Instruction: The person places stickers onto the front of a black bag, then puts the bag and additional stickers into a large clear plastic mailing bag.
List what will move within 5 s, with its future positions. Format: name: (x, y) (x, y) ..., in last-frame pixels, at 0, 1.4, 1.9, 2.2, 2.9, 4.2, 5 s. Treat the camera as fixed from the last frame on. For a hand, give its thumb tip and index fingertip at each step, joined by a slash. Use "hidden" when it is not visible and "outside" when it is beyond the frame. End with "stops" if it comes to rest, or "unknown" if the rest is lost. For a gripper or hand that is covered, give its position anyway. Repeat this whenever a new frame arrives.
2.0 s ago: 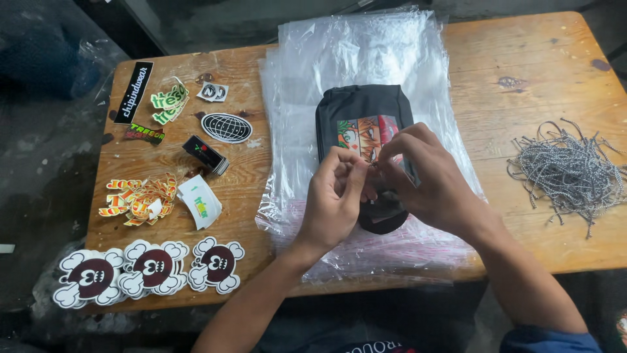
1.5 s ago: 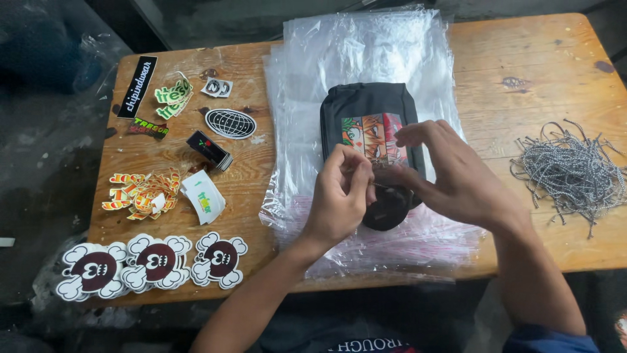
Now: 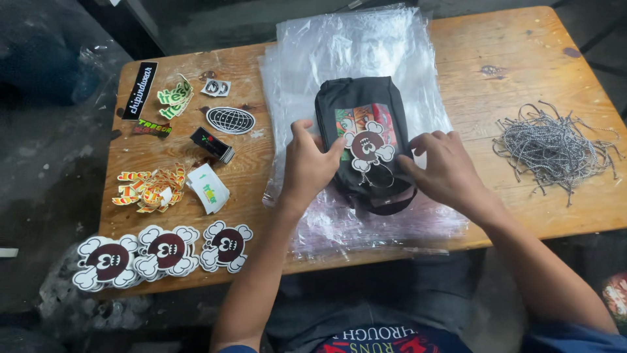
black pouch with anime print: (364, 139) (473, 204) (470, 238) (452, 223) (392, 111) stops
skull and crossbones tag: (368, 145) (469, 209) (480, 257) (453, 227) (390, 115) (387, 120) (387, 120)
clear plastic mailing bag: (358, 132) (356, 129) (363, 121) (365, 125) (380, 125) (373, 127) (362, 134)
left hand: (342, 141)/(310, 126) (349, 180)/(345, 170) (370, 141)/(363, 147) (380, 147)/(373, 153) (419, 169)/(406, 170) (348, 225)/(315, 191) (384, 149)/(363, 116)
right hand: (396, 158)/(412, 148) (511, 236)/(507, 221) (537, 274)/(521, 266) (504, 251)/(495, 233) (419, 144)/(425, 137) (436, 218)/(426, 195) (366, 123)/(374, 90)

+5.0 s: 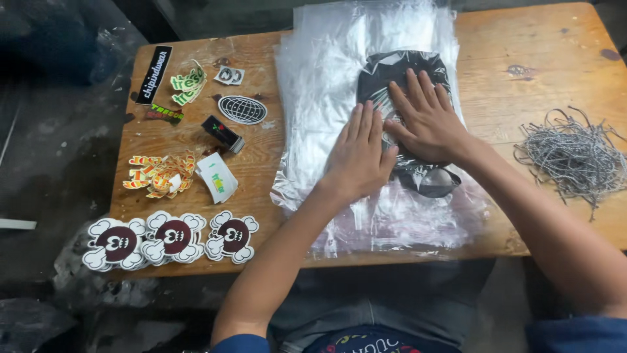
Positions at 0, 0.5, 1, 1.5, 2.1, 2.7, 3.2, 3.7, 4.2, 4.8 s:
clear plastic mailing bag: (374, 132) (364, 138) (323, 140) (360, 131) (391, 117) (391, 119) (387, 117) (391, 123) (391, 123) (385, 97)
white sticker with green and yellow logo: (218, 179) (218, 179) (208, 173) (277, 132) (450, 225) (408, 92) (427, 90) stops
left hand: (397, 149)/(377, 113) (375, 177)/(377, 161) (336, 258)/(344, 249) (394, 235)/(396, 210) (396, 175)/(399, 174) (405, 170)/(421, 171) (333, 210)/(377, 185) (328, 238)/(329, 209) (334, 225)/(360, 194) (330, 177)/(343, 182)
right hand: (380, 121)/(391, 86) (339, 103)/(348, 89) (215, 191)/(218, 188) (284, 131)/(279, 121) (484, 244)/(471, 224) (383, 135)/(402, 100) (382, 173)/(428, 134) (487, 259)/(480, 245) (475, 213)/(466, 186) (483, 162)/(477, 165)

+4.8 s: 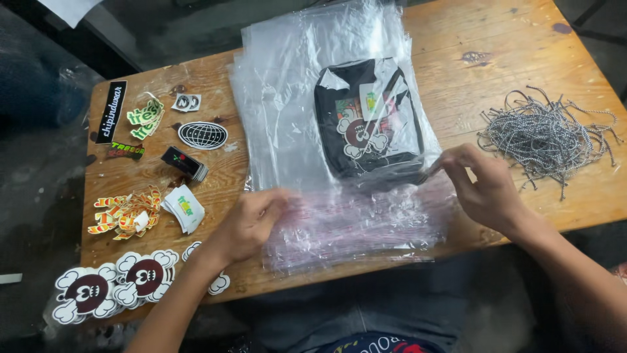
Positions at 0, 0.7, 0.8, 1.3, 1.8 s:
black pouch with anime print: (368, 120) (368, 124) (368, 122) (364, 122) (375, 95)
clear plastic mailing bag: (335, 113) (336, 109) (334, 109) (336, 106) (342, 71)
left hand: (288, 203)/(305, 204) (281, 159)/(272, 151) (286, 157)/(288, 142) (329, 179)/(350, 150) (336, 142)/(309, 79)
right hand: (444, 163)/(440, 166) (413, 133)/(420, 146) (415, 133)/(421, 145) (406, 135)/(438, 101) (403, 128)/(407, 102)

